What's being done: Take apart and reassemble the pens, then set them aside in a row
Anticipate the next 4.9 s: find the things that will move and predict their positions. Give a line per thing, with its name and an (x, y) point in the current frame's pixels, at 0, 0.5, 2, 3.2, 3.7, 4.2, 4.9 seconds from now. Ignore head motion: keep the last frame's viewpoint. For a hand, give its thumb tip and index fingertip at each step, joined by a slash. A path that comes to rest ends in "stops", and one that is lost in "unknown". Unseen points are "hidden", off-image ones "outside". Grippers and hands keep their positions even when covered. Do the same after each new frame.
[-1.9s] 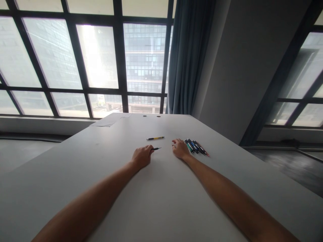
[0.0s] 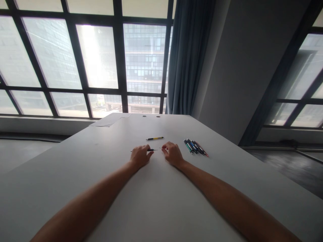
thin ink refill: (156, 150) (158, 156) (158, 153) (158, 148) (158, 145) (156, 148) (159, 148)
right hand: (163, 149)/(162, 149) (158, 151)/(159, 152) (170, 146)/(170, 147) (162, 148)/(162, 149) (165, 145)/(164, 147) (160, 148)/(159, 150) (164, 150)/(164, 151)

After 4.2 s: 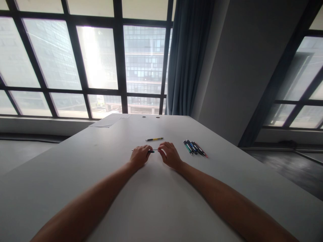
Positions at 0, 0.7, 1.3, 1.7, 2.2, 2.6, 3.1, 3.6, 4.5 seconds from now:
thin ink refill: (156, 149) (158, 148) (162, 149) (162, 149) (162, 149) (163, 150) (162, 149) (159, 145) (159, 147)
left hand: (151, 151)/(152, 151) (151, 151)/(152, 148) (153, 153)/(151, 150) (147, 154)/(153, 152) (149, 152)/(153, 149) (146, 148)/(149, 145) (149, 153)/(154, 154) (147, 149)/(150, 147) (145, 148)/(148, 146)
right hand: (159, 149)/(158, 151) (164, 151)/(163, 152) (167, 150)/(167, 150) (165, 151)/(165, 150) (164, 151)/(163, 149) (182, 138)/(181, 136) (165, 151)/(165, 152) (166, 146)/(164, 148) (166, 147)/(164, 148)

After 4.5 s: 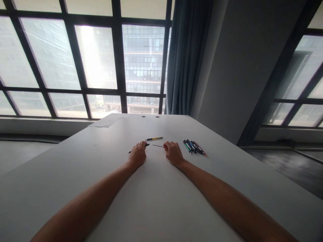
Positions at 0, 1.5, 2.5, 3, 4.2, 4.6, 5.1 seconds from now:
green pen barrel with black grip: (145, 146) (148, 150) (148, 150) (151, 150) (150, 148) (150, 150) (151, 151)
thin ink refill: (158, 146) (153, 150) (153, 150) hidden (154, 147) (155, 148) hidden
left hand: (144, 147)/(147, 145) (153, 150)/(149, 152) (153, 151)/(150, 152) (153, 151)/(154, 151) (151, 150)/(153, 148) (151, 151)/(153, 150) (150, 153)/(153, 151)
right hand: (165, 146)/(164, 147) (160, 148)/(159, 150) (158, 149)/(157, 151) (156, 149)/(156, 150) (168, 147)/(164, 145) (160, 150)/(156, 147) (159, 151)/(155, 150)

